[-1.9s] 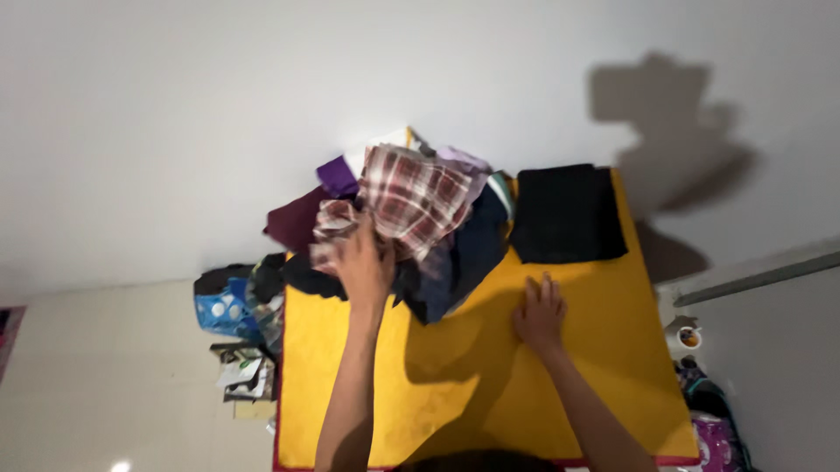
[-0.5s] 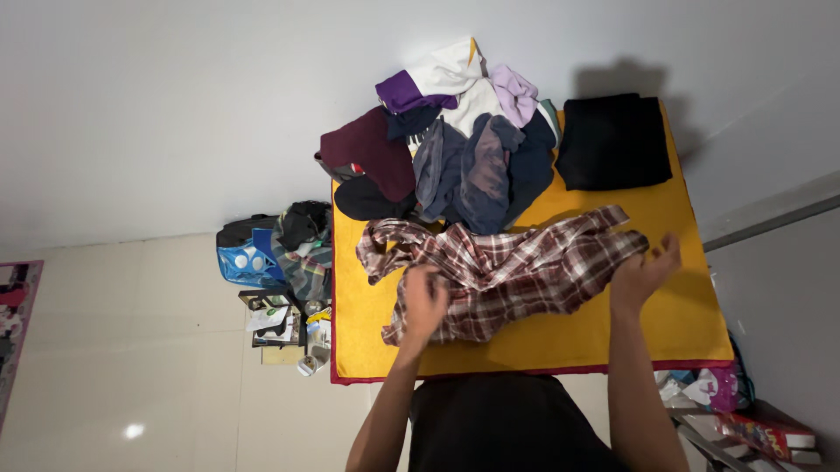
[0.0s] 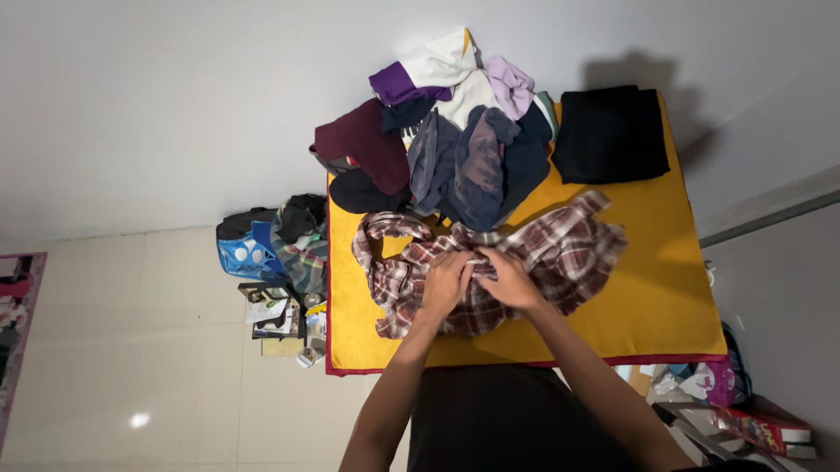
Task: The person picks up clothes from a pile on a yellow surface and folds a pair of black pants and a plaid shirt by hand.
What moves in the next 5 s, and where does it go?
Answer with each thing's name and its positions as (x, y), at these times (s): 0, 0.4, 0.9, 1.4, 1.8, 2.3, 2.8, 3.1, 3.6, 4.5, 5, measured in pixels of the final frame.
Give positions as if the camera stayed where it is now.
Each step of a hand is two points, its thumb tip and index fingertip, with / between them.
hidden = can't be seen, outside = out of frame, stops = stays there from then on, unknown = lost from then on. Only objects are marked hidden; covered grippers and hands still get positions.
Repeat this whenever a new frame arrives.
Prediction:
red and white plaid shirt: (496, 278) (495, 278) (515, 253) (518, 257) (511, 251) (494, 253) (485, 260) (487, 247) (494, 259) (495, 262) (499, 288)
left hand: (471, 266)/(469, 256) (441, 265)/(442, 243) (437, 253)/(436, 239) (428, 266)/(429, 243) (419, 251)/(415, 259) (395, 231)/(393, 228) (365, 246)/(363, 246) (362, 221)/(352, 233) (470, 247)/(468, 235) (475, 258)/(468, 254) (471, 278)/(487, 237)
right hand: (479, 276)/(479, 247) (531, 255)/(535, 253) (567, 232)/(586, 198) (540, 234)/(533, 228) (571, 205)/(570, 196) (546, 234)/(555, 226) (572, 235)/(577, 230) (571, 203)/(572, 212) (482, 238)/(487, 231) (482, 248)/(477, 242) (513, 252)/(504, 257)

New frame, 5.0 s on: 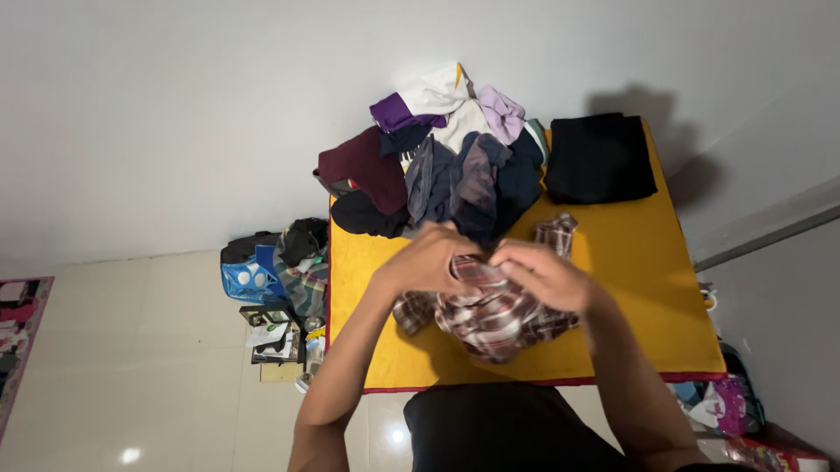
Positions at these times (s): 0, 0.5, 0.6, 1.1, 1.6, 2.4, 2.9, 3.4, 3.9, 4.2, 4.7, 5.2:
red and white plaid shirt: (492, 302) (480, 246) (479, 245) (461, 246) (447, 264) (461, 244) (478, 229) (465, 207) (462, 219) (467, 194) (471, 182) (469, 211)
left hand: (464, 291)/(479, 252) (427, 213)/(425, 205) (425, 204)/(420, 198) (436, 200)/(415, 183) (412, 231)/(409, 214) (411, 207)/(406, 184) (434, 220)/(425, 187) (413, 200)/(395, 172) (431, 189)/(412, 165) (417, 188)/(409, 165) (404, 173)/(387, 135) (417, 152)/(426, 158)
right hand: (504, 266)/(496, 271) (547, 195)/(537, 194) (537, 203)/(532, 186) (507, 252)/(515, 231) (500, 265)/(505, 254) (520, 231)/(519, 210) (543, 176)/(527, 171) (525, 171)/(537, 156) (522, 159)/(515, 159) (531, 158)/(526, 149) (577, 153)/(574, 159) (557, 190)/(538, 179)

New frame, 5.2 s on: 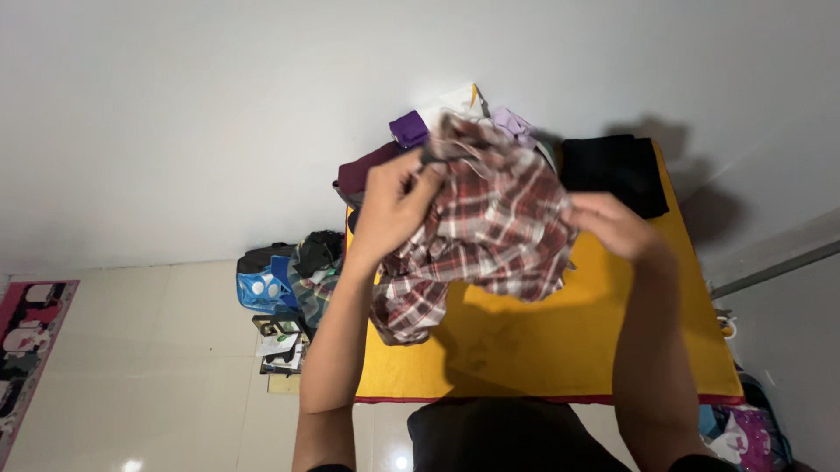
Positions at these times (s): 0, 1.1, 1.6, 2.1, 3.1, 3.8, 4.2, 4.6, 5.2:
red and white plaid shirt: (483, 223) (589, 204) (591, 252) (574, 274) (492, 311) (483, 294) (470, 276) (467, 254) (493, 237)
left hand: (436, 164)/(444, 170) (482, 327)/(475, 325) (469, 281)/(495, 284) (414, 269)/(420, 261) (498, 286)/(482, 224) (463, 257)/(467, 231) (444, 241)/(450, 220) (411, 212)/(411, 192) (416, 241)/(423, 211)
right hand: (569, 207)/(550, 196) (685, 114)/(682, 98) (685, 182)/(677, 162) (733, 213)/(722, 197) (521, 264)/(513, 258) (534, 287)/(526, 285) (517, 298)/(512, 279) (562, 254)/(549, 253) (630, 258)/(626, 256)

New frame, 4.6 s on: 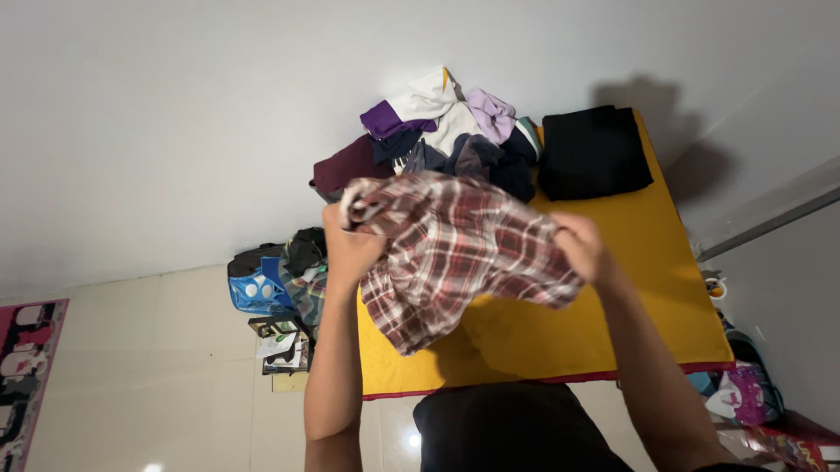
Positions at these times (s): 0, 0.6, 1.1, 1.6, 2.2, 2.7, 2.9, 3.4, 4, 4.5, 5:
red and white plaid shirt: (453, 249) (477, 229) (489, 247) (479, 271) (483, 282) (477, 290) (475, 287) (482, 280) (479, 284) (478, 285) (488, 313)
left hand: (388, 213)/(386, 193) (395, 245)/(399, 213) (400, 292)/(400, 276) (388, 304)/(365, 297) (391, 272)/(391, 266) (389, 291)/(380, 276) (466, 293)/(469, 272) (488, 295)/(488, 274) (425, 318)/(415, 291) (388, 308)/(379, 312) (419, 312)/(396, 290)
right hand: (550, 238)/(537, 238) (619, 236)/(615, 234) (524, 131)/(530, 79) (553, 292)/(558, 259) (598, 286)/(610, 279) (577, 276)/(592, 260) (586, 298)/(599, 277) (569, 274)/(570, 261) (588, 291)/(593, 264) (608, 291)/(626, 288) (611, 254)/(626, 239)

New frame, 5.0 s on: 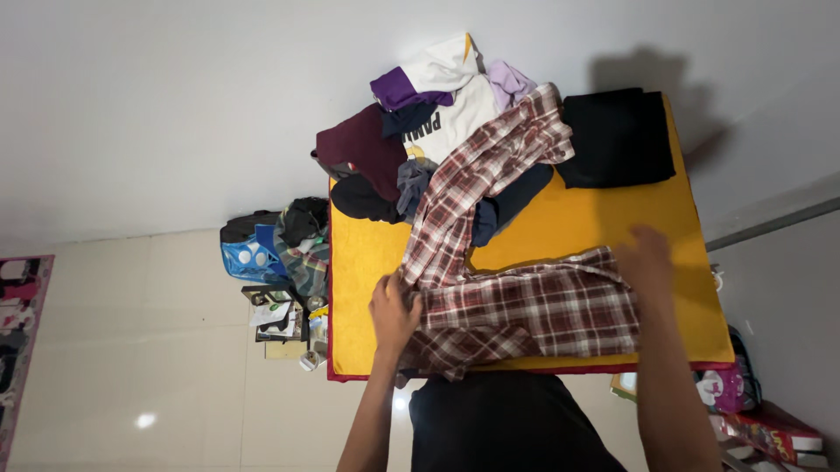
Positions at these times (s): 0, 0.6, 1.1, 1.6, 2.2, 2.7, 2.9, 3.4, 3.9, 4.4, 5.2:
red and white plaid shirt: (488, 299) (486, 298) (485, 298) (491, 292) (488, 285) (481, 288) (483, 291) (481, 291) (488, 279) (510, 298) (506, 302)
left hand: (418, 296)/(395, 272) (422, 262)/(420, 273) (399, 266)/(400, 291) (431, 205)/(428, 196) (436, 132)/(443, 145) (411, 208)/(399, 202) (430, 236)/(418, 230) (426, 265)/(426, 256) (401, 271)/(397, 254) (401, 287)/(399, 266) (433, 294)/(437, 282)
right hand: (617, 244)/(633, 229) (524, 124)/(518, 118) (497, 145)/(490, 129) (571, 123)/(557, 117) (564, 85)/(547, 79) (504, 126)/(515, 121) (496, 124)/(493, 124) (517, 85)/(511, 81) (592, 135)/(585, 116) (636, 253)/(631, 257) (583, 284)/(567, 268)

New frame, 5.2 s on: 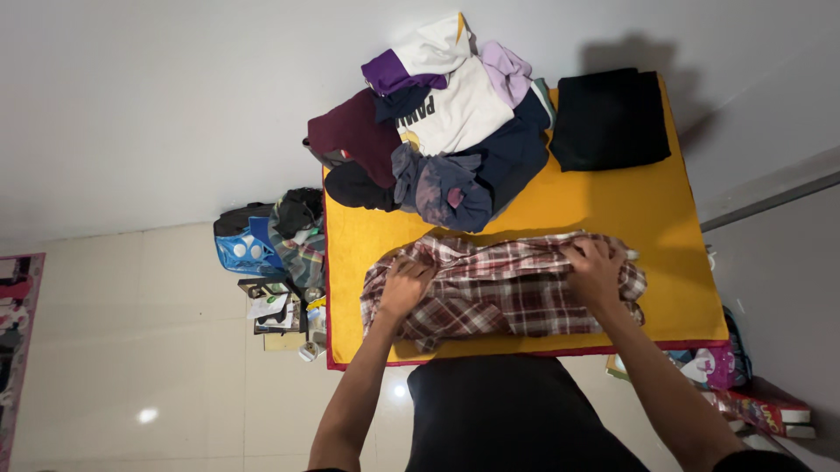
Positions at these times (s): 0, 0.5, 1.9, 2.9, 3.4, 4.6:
red and white plaid shirt: (503, 288) (499, 285) (492, 295) (507, 265) stops
left hand: (429, 282)/(433, 270) (416, 276)/(418, 266) (442, 269)/(433, 253) (407, 277)/(391, 248) (390, 279)/(391, 269) (445, 271)/(416, 247)
right hand: (579, 270)/(563, 254) (596, 275)/(582, 258) (555, 251)/(558, 247) (532, 261)/(534, 234) (456, 289)/(458, 258) (457, 293)/(462, 256)

